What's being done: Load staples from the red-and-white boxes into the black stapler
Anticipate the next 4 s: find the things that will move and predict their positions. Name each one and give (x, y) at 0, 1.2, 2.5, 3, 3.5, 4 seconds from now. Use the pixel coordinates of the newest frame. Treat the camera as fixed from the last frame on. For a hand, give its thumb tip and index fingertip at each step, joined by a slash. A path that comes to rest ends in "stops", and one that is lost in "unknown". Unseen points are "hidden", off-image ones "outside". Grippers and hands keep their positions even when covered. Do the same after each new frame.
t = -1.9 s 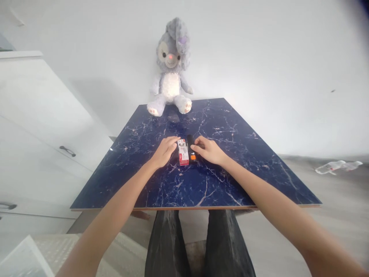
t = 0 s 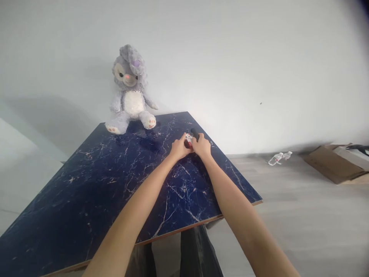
left hand: (194, 151)/(186, 133) (139, 162)/(141, 157) stops
right hand: (194, 139)/(196, 136) (156, 154)/(155, 152) (156, 155)/(155, 146) (155, 156)/(155, 150) stops

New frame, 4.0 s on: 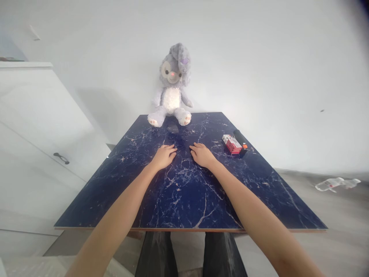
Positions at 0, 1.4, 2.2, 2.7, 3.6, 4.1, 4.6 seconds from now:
black stapler with orange tip: (241, 142) (241, 142) (229, 138) (184, 147) (154, 151) stops
red-and-white staple box: (234, 144) (234, 144) (223, 145) (175, 151) (139, 150) (139, 149) (134, 147)
small white box with dark print: (227, 138) (227, 138) (219, 138) (175, 141) (149, 144) stops
left hand: (175, 153)/(177, 148) (173, 149)/(175, 151) (170, 145)/(172, 146) (163, 142)/(164, 140) (142, 155)/(140, 142) (143, 155)/(142, 144) (137, 149)/(136, 147)
right hand: (192, 151)/(190, 146) (201, 143)/(198, 141) (230, 137)/(229, 139) (181, 142)/(185, 142) (164, 151)/(161, 144) (168, 151)/(165, 143) (169, 150)/(166, 145)

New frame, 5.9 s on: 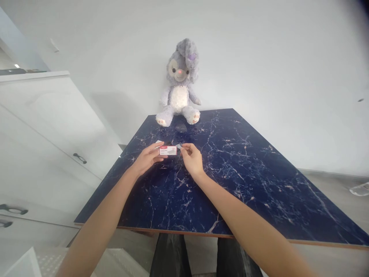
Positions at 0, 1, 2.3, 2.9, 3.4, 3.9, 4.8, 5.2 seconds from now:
black stapler with orange tip: hidden hidden hidden hidden (165, 153) (161, 153) (160, 152) (158, 148)
red-and-white staple box: (168, 151) (169, 151) (170, 150) (170, 150) (145, 135) hidden hidden hidden
left hand: (162, 150)/(164, 144) (164, 151)/(163, 150) (162, 150)/(164, 147) (166, 153)/(165, 148) (142, 139)/(142, 137) (146, 150)/(146, 147) (157, 159)/(156, 148) (162, 155)/(159, 147)
right hand: (182, 148)/(181, 147) (181, 147)/(182, 144) (181, 147)/(180, 146) (180, 148)/(177, 147) (178, 153)/(179, 142) (171, 155)/(181, 138) (170, 160)/(172, 141) (171, 157)/(174, 142)

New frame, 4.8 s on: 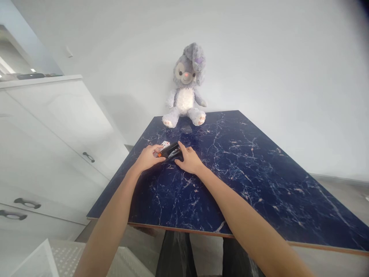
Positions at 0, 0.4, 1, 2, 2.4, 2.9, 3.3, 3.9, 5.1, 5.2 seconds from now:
right hand: (177, 160)/(179, 142) (178, 157)/(181, 142) (179, 157)/(179, 150) (176, 157)/(175, 154) (172, 156)/(171, 148) (185, 153)/(183, 151) (200, 156)/(197, 153) (205, 158)/(203, 151) (204, 159)/(202, 149) (202, 161)/(198, 149)

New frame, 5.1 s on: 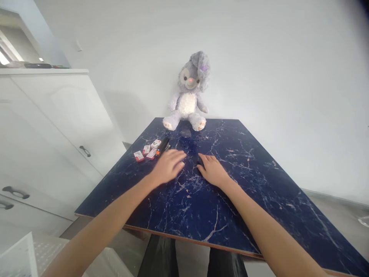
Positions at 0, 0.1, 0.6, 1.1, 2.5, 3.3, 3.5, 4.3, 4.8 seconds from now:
black stapler with orange tip: (163, 147) (163, 147) (163, 147) (163, 147) (163, 147) (167, 146) (172, 149) (191, 166) (190, 167)
red-and-white staple box: (138, 156) (138, 156) hidden hidden (181, 154) (179, 155) (180, 156) (202, 181) (202, 181)
red-and-white staple box: (152, 154) (152, 154) (152, 154) (152, 154) (152, 154) (152, 154) (173, 164) (188, 187) (188, 187)
small white box with dark print: (156, 144) (156, 144) (156, 144) (156, 144) (156, 144) (165, 141) (171, 144) (197, 158) (199, 159)
left hand: (180, 162)/(183, 156) (191, 170)/(194, 166) (151, 142)/(152, 143) (143, 161)/(143, 157) (178, 158)/(176, 154) (166, 151)/(168, 145) (171, 155)/(174, 149) (187, 172)/(190, 165) (178, 165)/(179, 167)
right hand: (200, 165)/(198, 155) (197, 167)/(194, 154) (196, 168)/(192, 158) (197, 168)/(194, 161) (196, 167)/(194, 162) (196, 167)/(193, 163) (196, 167)/(193, 163) (210, 167)/(201, 162) (204, 173)/(205, 174)

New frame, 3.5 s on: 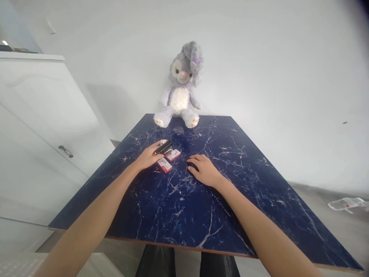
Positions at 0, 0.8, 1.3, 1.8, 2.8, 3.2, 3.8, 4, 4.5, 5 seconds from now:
black stapler with orange tip: (164, 148) (184, 167) (184, 168) (185, 169) (185, 172) stops
red-and-white staple box: (172, 155) (196, 182) (196, 182) (196, 182) (196, 181) (198, 185) (186, 170) (187, 168) (175, 158) (179, 160)
red-and-white staple box: (165, 165) (181, 190) stops
small white box with dark print: (163, 142) (191, 158) (193, 159) (193, 159) (193, 159) (193, 159) hidden hidden hidden hidden
left hand: (162, 155)/(166, 147) (181, 173)/(183, 165) (171, 165)/(171, 167) (171, 166)/(171, 168) (169, 156)/(173, 154) (166, 152)/(171, 151) (178, 167)/(184, 164) (178, 168)/(182, 163) (169, 154)/(169, 154) (174, 156)/(174, 155)
right hand: (190, 167)/(187, 162) (204, 166)/(195, 161) (198, 173)/(199, 174) (200, 173)/(200, 171) (202, 188)/(199, 178) (207, 192)/(204, 182) (191, 177)/(191, 167) (190, 176)/(191, 165) (192, 167)/(193, 160) (192, 167)/(190, 166)

